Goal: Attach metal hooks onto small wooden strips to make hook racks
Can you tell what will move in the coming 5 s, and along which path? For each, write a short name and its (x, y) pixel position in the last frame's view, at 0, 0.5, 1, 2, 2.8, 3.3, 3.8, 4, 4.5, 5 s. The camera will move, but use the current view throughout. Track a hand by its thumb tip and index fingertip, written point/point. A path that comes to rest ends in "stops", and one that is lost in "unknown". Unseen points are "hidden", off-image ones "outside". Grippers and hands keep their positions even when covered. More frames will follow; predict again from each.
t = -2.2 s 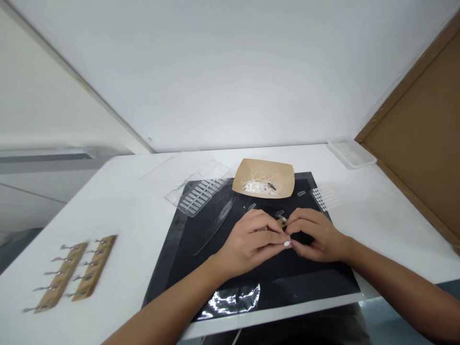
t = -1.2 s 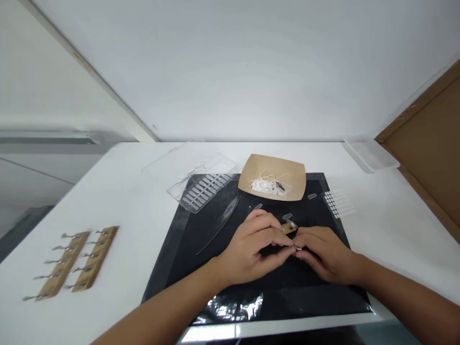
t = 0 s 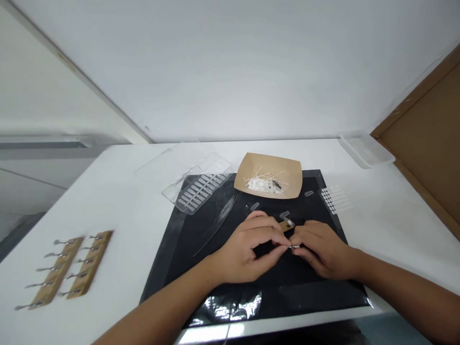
small metal hook peg: (294, 246) (291, 249) (289, 250) (284, 258) (284, 256) (284, 256) (284, 255) stops
left hand: (286, 247)/(294, 248) (281, 247)/(282, 254) (278, 248)/(276, 256) (275, 252)/(271, 261) (272, 252)/(270, 259) (272, 253)/(271, 258) (272, 252)/(271, 257) (272, 252)/(271, 256) (273, 249)/(272, 253) (272, 248)/(273, 251)
right hand: (295, 253)/(291, 253) (291, 255)/(289, 256) (290, 255)/(290, 257) (287, 262)/(285, 260) (288, 263)/(284, 258) stops

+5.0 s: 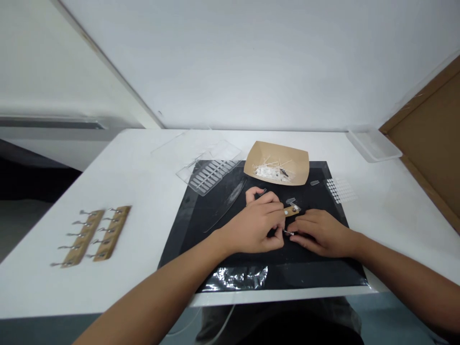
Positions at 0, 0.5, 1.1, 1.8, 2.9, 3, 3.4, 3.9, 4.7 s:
small metal hook peg: (289, 233) (289, 233) (289, 233) (288, 230) (290, 229) (290, 229) (292, 223) (290, 225) (289, 226)
left hand: (279, 227)/(279, 230) (279, 223)/(281, 226) (279, 222)/(283, 225) (279, 221)/(278, 227) (279, 220)/(276, 226) (280, 220)/(276, 225) (281, 220)/(279, 223) (279, 221)/(278, 225) (279, 218)/(282, 221)
right hand: (292, 241)/(289, 235) (292, 241)/(290, 236) (292, 240)/(291, 236) (292, 238)/(290, 234) (293, 237)/(291, 232) (293, 236)/(291, 231) (295, 229)/(292, 226) (292, 231)/(291, 228) (292, 233)/(292, 230)

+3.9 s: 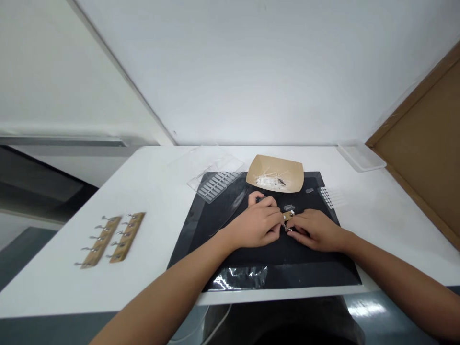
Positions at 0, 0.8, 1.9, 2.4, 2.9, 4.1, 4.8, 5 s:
small metal hook peg: (288, 229) (287, 229) (286, 232) (285, 233) (286, 225) (300, 219) stops
left hand: (277, 224)/(277, 228) (278, 222)/(280, 224) (269, 217)/(275, 221) unknown
right hand: (290, 234)/(289, 232) (290, 236)/(290, 234) (289, 236)/(289, 235) (290, 238)/(288, 235) (290, 231)/(288, 230) (303, 220)/(300, 233) stops

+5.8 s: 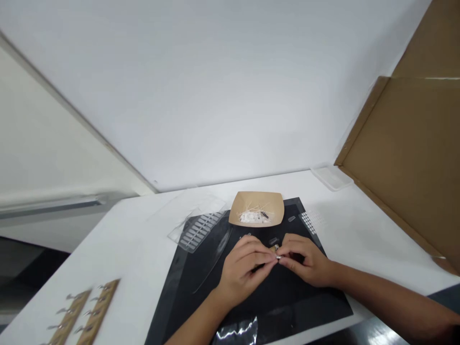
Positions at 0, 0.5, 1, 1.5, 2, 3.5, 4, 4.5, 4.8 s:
small metal hook peg: (279, 257) (280, 259) (279, 264) (278, 269) (279, 249) (278, 244) (275, 249) (272, 258) (273, 256)
small wooden strip: (271, 251) (271, 251) (271, 251) (271, 251) (271, 251) (271, 251) (262, 257) stops
left hand: (275, 259)/(277, 260) (275, 261)/(278, 261) (275, 263)/(279, 263) (273, 260)/(277, 261) (248, 230)/(250, 228) (259, 244)/(255, 234) (266, 264)/(265, 253) stops
right hand: (280, 262)/(274, 260) (281, 263)/(273, 259) (280, 265)/(275, 261) (280, 271)/(276, 268) (282, 251)/(279, 250) (280, 244)/(277, 243) (276, 248)/(272, 248) (273, 257)/(271, 258) (274, 258)/(271, 257)

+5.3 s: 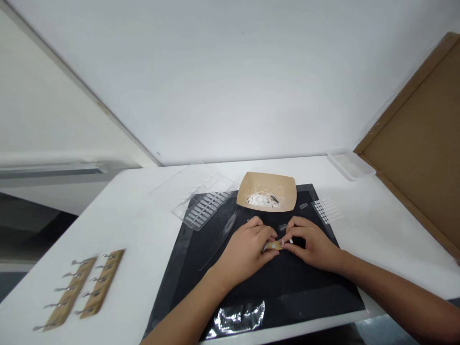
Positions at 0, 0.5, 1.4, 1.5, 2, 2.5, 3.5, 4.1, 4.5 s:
left hand: (275, 253)/(275, 240) (275, 253)/(275, 241) (276, 256)/(277, 245) (276, 256)/(277, 245) (285, 252)/(281, 243) (287, 244)/(288, 242) (272, 230)/(278, 228) (238, 221)/(228, 226) (232, 220)/(227, 229)
right hand: (283, 245)/(281, 245) (284, 248)/(281, 246) (288, 229)/(285, 228) (289, 228)/(287, 228) (294, 227)/(293, 230) (291, 242)/(288, 243) (296, 231)/(297, 234) (302, 219)/(301, 221) (304, 215)/(302, 218)

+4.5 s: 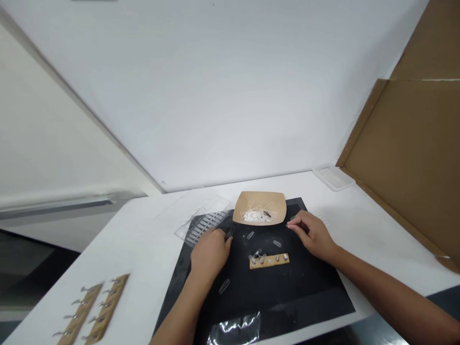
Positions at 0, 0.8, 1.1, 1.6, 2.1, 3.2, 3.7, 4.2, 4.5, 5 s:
dark metal tweezers: (229, 233) (225, 219) (227, 213) (240, 214) (246, 226) (240, 212) (244, 211) (243, 209) (243, 209) (244, 206)
brown paper tray: (259, 208) (259, 208) (259, 208) (260, 206) (257, 219) (246, 225) stops
left hand: (230, 237)/(225, 246) (224, 226)/(221, 230) (228, 220)/(231, 214) (246, 224)/(248, 219) (250, 241)/(250, 243) (236, 218)/(239, 211) (242, 219)/(238, 223) (240, 220)/(242, 220) (241, 219)/(244, 219) (242, 219)/(247, 212)
right hand: (291, 224)/(291, 227) (290, 221)/(290, 225) (290, 221)/(291, 225) (288, 227)/(288, 230) (289, 224)/(290, 228) (299, 212)/(298, 215) (250, 209)/(254, 214) (248, 209)/(253, 215) (247, 214)/(251, 219) (250, 206)/(254, 212)

